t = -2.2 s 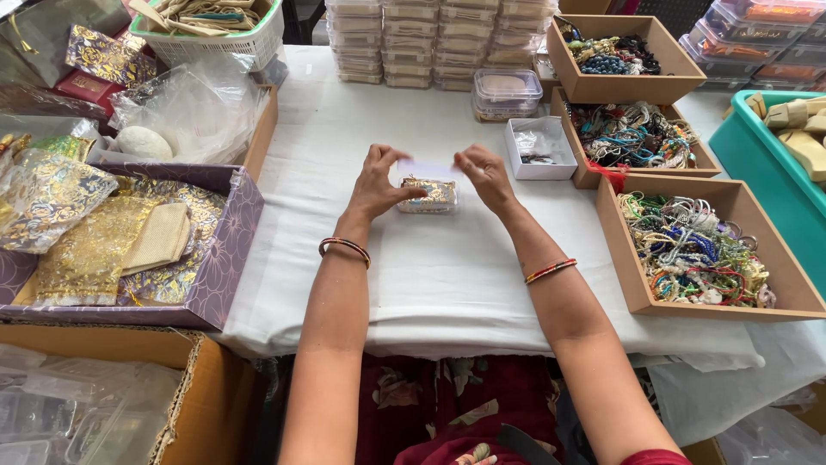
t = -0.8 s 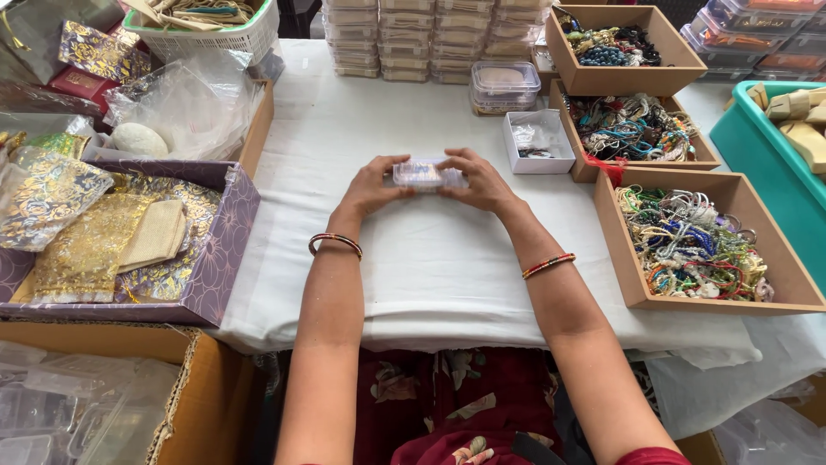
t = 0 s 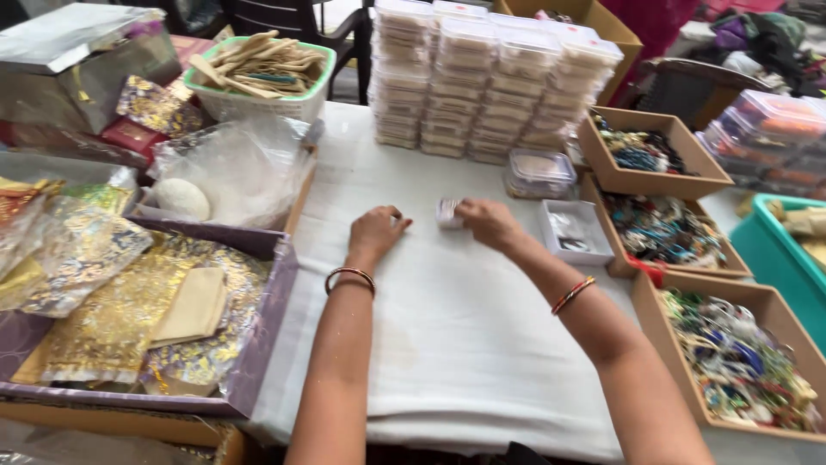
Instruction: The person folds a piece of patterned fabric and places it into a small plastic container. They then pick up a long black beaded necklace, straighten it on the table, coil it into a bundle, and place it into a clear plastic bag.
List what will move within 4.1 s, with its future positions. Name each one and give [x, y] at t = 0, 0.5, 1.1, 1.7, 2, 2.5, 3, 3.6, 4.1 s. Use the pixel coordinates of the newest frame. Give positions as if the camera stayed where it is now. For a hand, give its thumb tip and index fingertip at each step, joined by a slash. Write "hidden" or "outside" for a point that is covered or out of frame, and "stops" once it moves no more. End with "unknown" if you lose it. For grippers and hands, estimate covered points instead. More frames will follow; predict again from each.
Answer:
small clear plastic container with patterned fabric: [450, 213] [399, 72] [413, 55] [431, 66] [431, 66] [431, 66] [431, 66] [431, 66] hidden
blue beaded necklace: [635, 159] [635, 159] [635, 159] [635, 159] [635, 159] [642, 158] [662, 106] hidden hidden
left hand: [409, 220]/[396, 219] [415, 220]/[409, 221] [418, 220]/[411, 222] [417, 230]/[410, 228] [411, 231]/[403, 228] [406, 233]/[399, 233] [415, 230]/[408, 225] [423, 234]/[418, 226] [421, 234]/[416, 226]
right hand: [464, 220]/[457, 211] [415, 83]/[409, 77] [403, 91]/[404, 72] [596, 173]/[601, 169] [668, 168]/[674, 165] [650, 151]/[649, 149] [659, 79]/[650, 76] [690, 114]/[706, 91] [684, 219]/[684, 211]

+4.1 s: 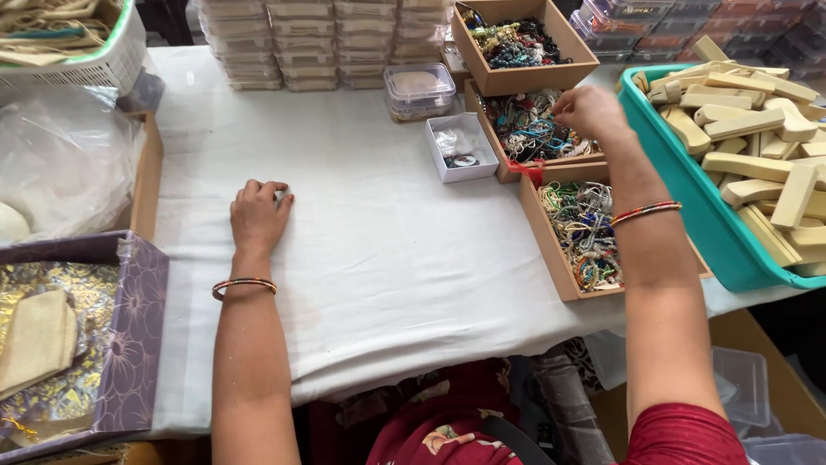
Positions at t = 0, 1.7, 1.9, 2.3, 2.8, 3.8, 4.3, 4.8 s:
black multi-strand beaded necklace: hidden [469, 95] [361, 162] [378, 186] [381, 185] [347, 162] [351, 188] [370, 203]
pale pink rope necklace: hidden hidden [489, 155] [485, 148] [479, 140] [543, 154] stops
left hand: [291, 197]/[284, 189] [285, 184]/[280, 181] [229, 168]/[265, 164] [310, 204]/[292, 179] [296, 203]/[299, 191] [199, 164]/[214, 163] [213, 175]/[220, 173] [236, 195]/[228, 181]
right hand: [555, 122]/[554, 113] outside [286, 95]/[296, 88] [445, 117]/[444, 112] [503, 126]/[493, 117] [469, 117]/[467, 112] [469, 158]/[468, 153] [478, 159]/[479, 157]

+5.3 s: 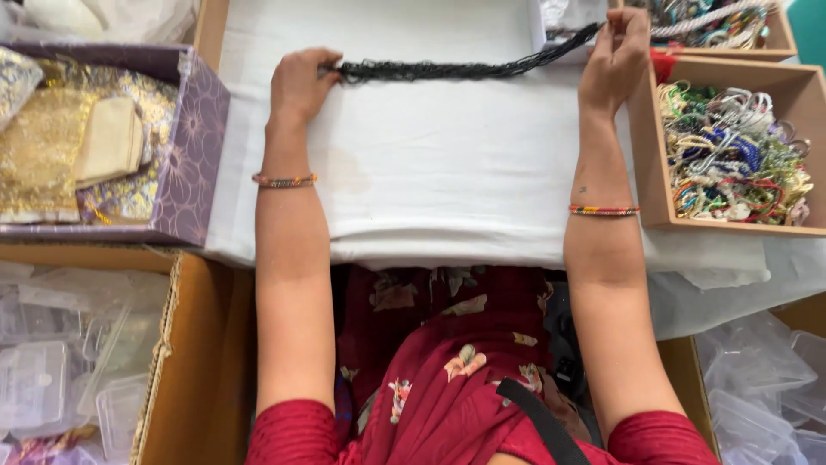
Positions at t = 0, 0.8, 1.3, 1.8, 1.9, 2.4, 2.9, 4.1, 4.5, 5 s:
black multi-strand beaded necklace: [467, 71] [432, 72] [415, 73] [418, 68] [427, 68] [428, 76] [427, 93] [434, 76] [409, 76] [388, 76]
small white open box: [568, 22] [568, 22] [546, 0] outside outside outside outside stops
left hand: [342, 77]/[341, 58] [303, 54]/[303, 50] [320, 55]/[309, 48] [327, 57]/[314, 49] [326, 60]/[314, 52] [324, 64]/[313, 54] [316, 78]/[311, 66] [330, 81]/[317, 46] [322, 83]/[300, 52] [268, 84]/[252, 63]
right hand: [609, 24]/[608, 22] [559, 43]/[584, 37] [509, 48]/[539, 39] [509, 30]/[535, 21] [524, 12]/[550, 6] outside outside [352, 72]/[360, 36] [425, 72]/[434, 42] [509, 65]/[512, 57]

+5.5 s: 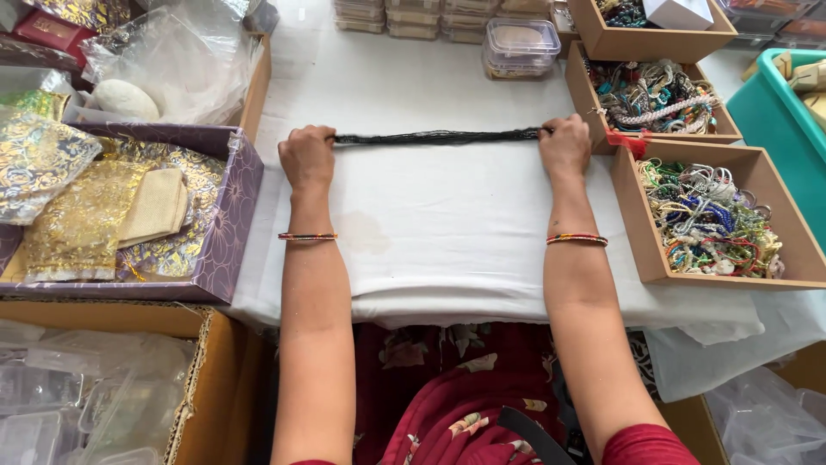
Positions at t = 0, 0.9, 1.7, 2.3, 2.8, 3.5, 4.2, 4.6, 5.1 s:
left hand: [329, 139]/[331, 130] [394, 153]/[373, 123] [358, 132]/[319, 114] [357, 135]/[314, 115] [414, 126]/[378, 95] [354, 127]/[323, 113] [363, 139]/[346, 139] [354, 123]/[338, 125] [341, 117]/[328, 125]
right hand: [539, 133]/[545, 126] [510, 133]/[511, 128] [487, 135]/[512, 108] [551, 124]/[539, 118] [446, 141]/[459, 109] [474, 142]/[489, 120] [414, 158]/[419, 124] [540, 145]/[546, 136] [550, 129]/[562, 127]

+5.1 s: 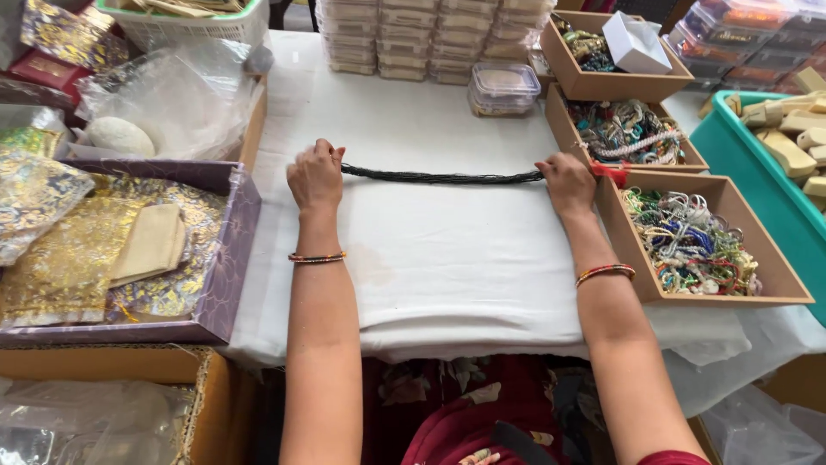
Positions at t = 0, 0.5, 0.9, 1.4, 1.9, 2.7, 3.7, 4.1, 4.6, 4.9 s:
black multi-strand beaded necklace: [441, 178] [436, 180] [443, 175] [432, 168] [431, 165] [425, 168] [435, 175] [436, 173] [424, 168] [427, 165]
left hand: [343, 149]/[329, 157] [375, 168]/[358, 149] [371, 167]/[361, 144] [361, 157]/[345, 138] [343, 161]/[334, 161] [374, 160]/[352, 142] [373, 161]/[353, 143] [415, 177]/[396, 148] [344, 157]/[331, 151] [333, 165]/[330, 160]
right hand: [540, 162]/[550, 159] [396, 264]/[382, 225] [392, 304]/[381, 299] [503, 155]/[511, 137] [516, 169]/[520, 157] [454, 178]/[462, 151] [509, 166]/[494, 152] [453, 185]/[456, 158] [509, 163]/[513, 146] [529, 173]/[518, 159]

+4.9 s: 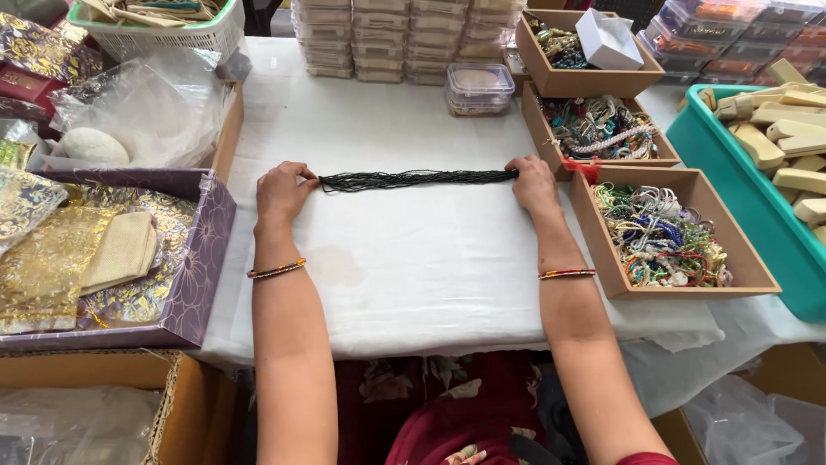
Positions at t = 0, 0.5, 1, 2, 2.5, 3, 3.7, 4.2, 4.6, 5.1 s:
black multi-strand beaded necklace: [413, 178] [407, 176] [401, 182] [420, 174] [420, 184] [427, 173] [426, 179] [425, 156] [408, 183] [419, 175]
left hand: [316, 181]/[313, 176] [301, 175]/[299, 174] [310, 174]/[297, 159] [315, 160]/[313, 164] [293, 142]/[309, 148] [321, 187]/[326, 139] [330, 164]/[334, 163] [308, 156]/[314, 155] [318, 162]/[307, 151] [334, 175]/[319, 155]
right hand: [520, 182]/[508, 168] [524, 161]/[516, 132] [315, 177]/[322, 146] [518, 176]/[522, 163] [515, 178]/[523, 172] [521, 171]/[520, 162] [522, 167]/[523, 161] [538, 147]/[536, 141] [488, 159]/[501, 137] [368, 195]/[371, 162]

